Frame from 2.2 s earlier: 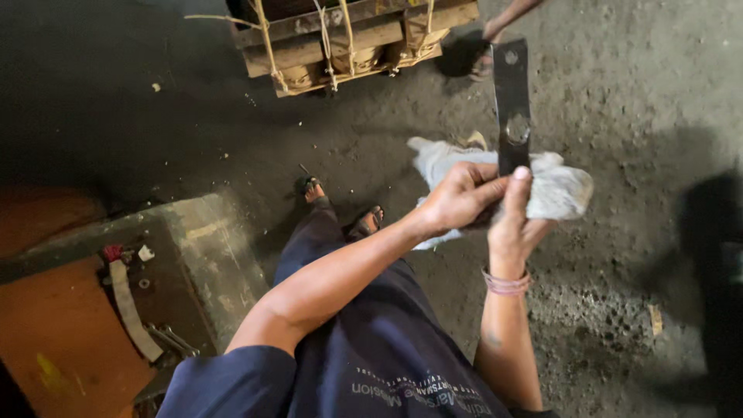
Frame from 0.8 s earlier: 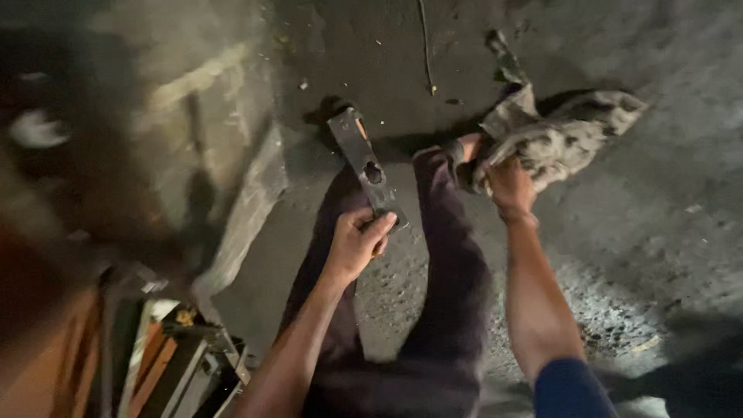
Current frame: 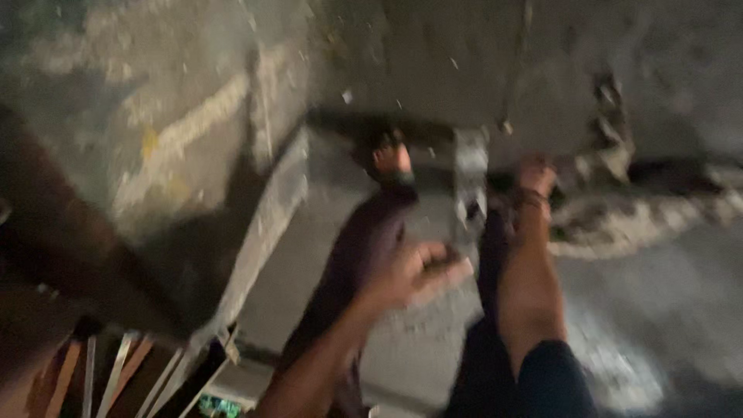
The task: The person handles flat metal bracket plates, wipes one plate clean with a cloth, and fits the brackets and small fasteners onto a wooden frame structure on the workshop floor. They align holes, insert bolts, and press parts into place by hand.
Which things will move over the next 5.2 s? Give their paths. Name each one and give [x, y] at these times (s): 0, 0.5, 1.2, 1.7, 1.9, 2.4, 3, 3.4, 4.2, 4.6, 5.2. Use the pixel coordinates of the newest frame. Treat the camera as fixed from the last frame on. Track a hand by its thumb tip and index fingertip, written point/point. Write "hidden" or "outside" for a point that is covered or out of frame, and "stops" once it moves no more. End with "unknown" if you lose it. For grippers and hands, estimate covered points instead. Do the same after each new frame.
flat dark metal bracket plate with three holes: [469, 203] [457, 289] hidden hidden hidden hidden hidden hidden hidden hidden hidden
left hand: [459, 275]/[454, 277] [397, 372]/[377, 347] unknown
right hand: [519, 138]/[524, 143] [519, 253]/[532, 262] unknown

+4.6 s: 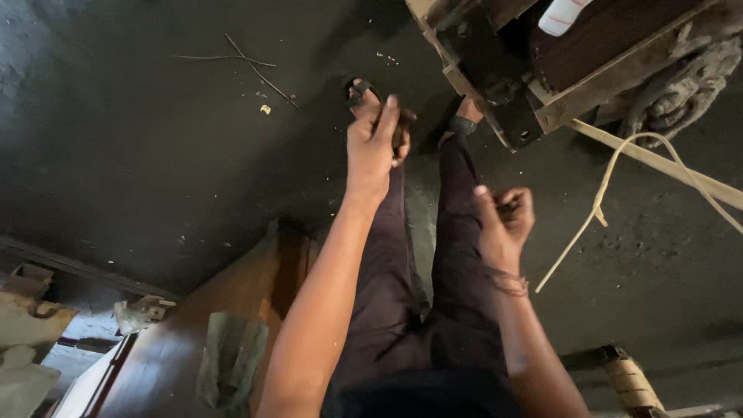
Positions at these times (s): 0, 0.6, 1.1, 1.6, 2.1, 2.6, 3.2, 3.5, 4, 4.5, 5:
flat dark metal bracket plate with three holes: [496, 87] [496, 112] [431, 178] [610, 214] hidden hidden hidden hidden hidden hidden hidden
left hand: [394, 100]/[407, 120] [486, 118]/[489, 142] [398, 199]/[408, 226] [531, 273]/[549, 301] unknown
right hand: [481, 191]/[501, 202] [510, 234]/[533, 251] [469, 305]/[499, 317] outside unknown

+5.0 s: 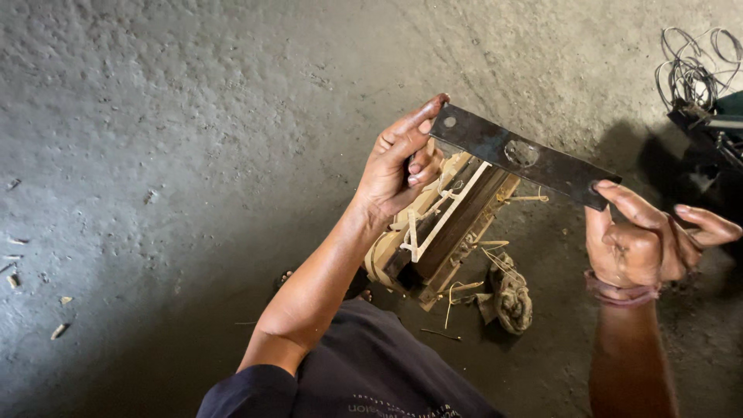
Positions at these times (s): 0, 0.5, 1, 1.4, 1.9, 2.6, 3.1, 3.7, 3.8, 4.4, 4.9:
flat dark metal bracket plate with three holes: [522, 154] [533, 164] [540, 164] [543, 172] [536, 177] [540, 186] [521, 187] [510, 203] [510, 201] [476, 176] [448, 171]
small metal fastener: hidden hidden hidden hidden hidden [627, 232] [602, 233] [589, 220] [586, 218] [573, 206] [533, 188]
left hand: [425, 125]/[438, 100] [436, 142]/[446, 113] [447, 135]/[462, 126] [454, 144]/[464, 144] [452, 149]/[461, 149] [461, 154]/[468, 155] [449, 161]/[456, 159] [442, 172]/[450, 173] [440, 172]/[449, 172] [404, 164]/[413, 162] [382, 167]/[390, 165]
right hand: [601, 197]/[615, 229] [606, 201]/[613, 233] [609, 199]/[619, 234] [618, 202]/[623, 230] [581, 211]/[619, 234] [569, 226]/[615, 229] [556, 234]/[593, 232] [564, 235]/[586, 249] [567, 233]/[589, 245] [540, 194]/[565, 200] [508, 183]/[525, 186]

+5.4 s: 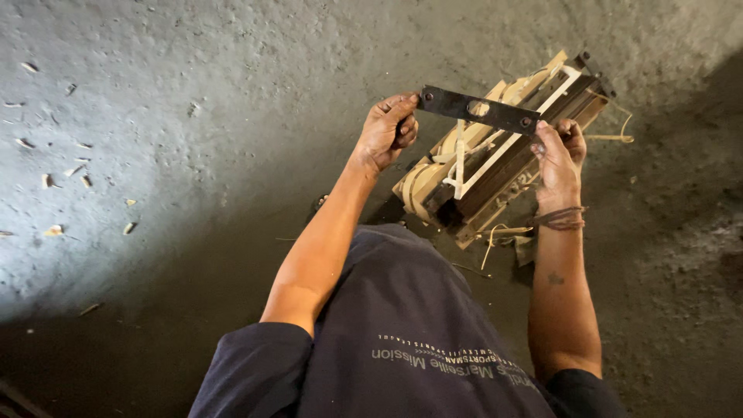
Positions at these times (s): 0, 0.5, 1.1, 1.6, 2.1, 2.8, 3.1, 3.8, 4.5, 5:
flat dark metal bracket plate with three holes: [479, 109] [464, 162] [492, 193] [492, 163] [484, 160] [482, 155] [481, 158] [483, 172] [479, 168] [471, 187]
left hand: [411, 98]/[416, 104] [408, 141]/[410, 146] [448, 162]/[453, 167] [444, 136]/[450, 138] [435, 135]/[440, 136] [432, 131]/[435, 136] [430, 133]/[433, 138] [429, 155]/[433, 159] [424, 147]/[424, 154] [423, 159]/[417, 169]
right hand: [544, 124]/[559, 128] [515, 184]/[527, 193] [536, 224]/[542, 236] [534, 187]/[543, 197] [528, 186]/[537, 195] [527, 179]/[536, 188] [525, 182]/[537, 190] [536, 182]/[530, 193] [541, 190]/[538, 195] [517, 212]/[522, 221]

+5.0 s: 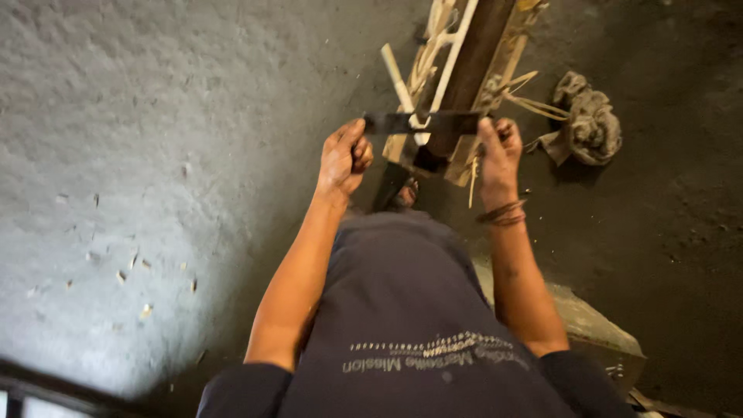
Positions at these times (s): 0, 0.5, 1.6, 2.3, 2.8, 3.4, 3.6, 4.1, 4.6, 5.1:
flat dark metal bracket plate with three holes: [423, 123] [436, 142] [431, 138] [420, 202] [428, 181] [425, 185] [428, 181] [427, 182] [423, 187] [420, 186]
left hand: [359, 121]/[359, 133] [374, 138]/[378, 141] [375, 131]/[380, 135] [390, 199]/[384, 197] [398, 179]/[394, 180] [394, 181]/[389, 182] [394, 180]/[389, 180] [392, 182]/[387, 184] [388, 184]/[382, 187] [386, 189]/[386, 187]
right hand: [484, 123]/[495, 131] [485, 149]/[496, 157] [486, 158]/[494, 169] [442, 230]/[453, 240] [452, 208]/[461, 220] [452, 210]/[457, 223] [446, 212]/[452, 223] [448, 210]/[453, 220] [444, 208]/[455, 215] [450, 209]/[461, 217]

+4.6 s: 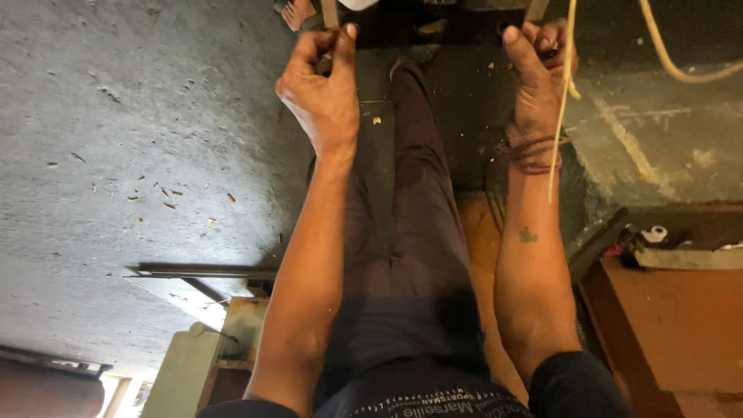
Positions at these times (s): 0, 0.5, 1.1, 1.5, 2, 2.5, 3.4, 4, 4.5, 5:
round dark metal washer: hidden hidden hidden [343, 101] [382, 117] [447, 89] [431, 101] [428, 103] [427, 102] [416, 63]
dark bolt with washer: hidden hidden hidden [336, 60] [354, 92] [371, 122] [367, 15] [376, 13] stops
small metal fastener: hidden hidden hidden hidden hidden hidden [464, 127] [461, 126] [461, 125] [453, 98]
left hand: [348, 27]/[340, 38] [352, 38]/[354, 22] [321, 39]/[355, 41] [313, 81]/[353, 64] [368, 104]/[399, 82] [346, 102]/[384, 74] [369, 23]/outside [379, 20]/outside [382, 27]/[389, 5] [383, 24]/[393, 4]
right hand: [510, 33]/[541, 38] [527, 18]/[558, 29] [534, 18]/[567, 27] [480, 116]/[467, 141] [374, 135]/[387, 107] [457, 98]/[460, 96] [436, 110]/[441, 107] [435, 111]/[439, 109] [435, 110]/[439, 109] [423, 75]/[430, 72]

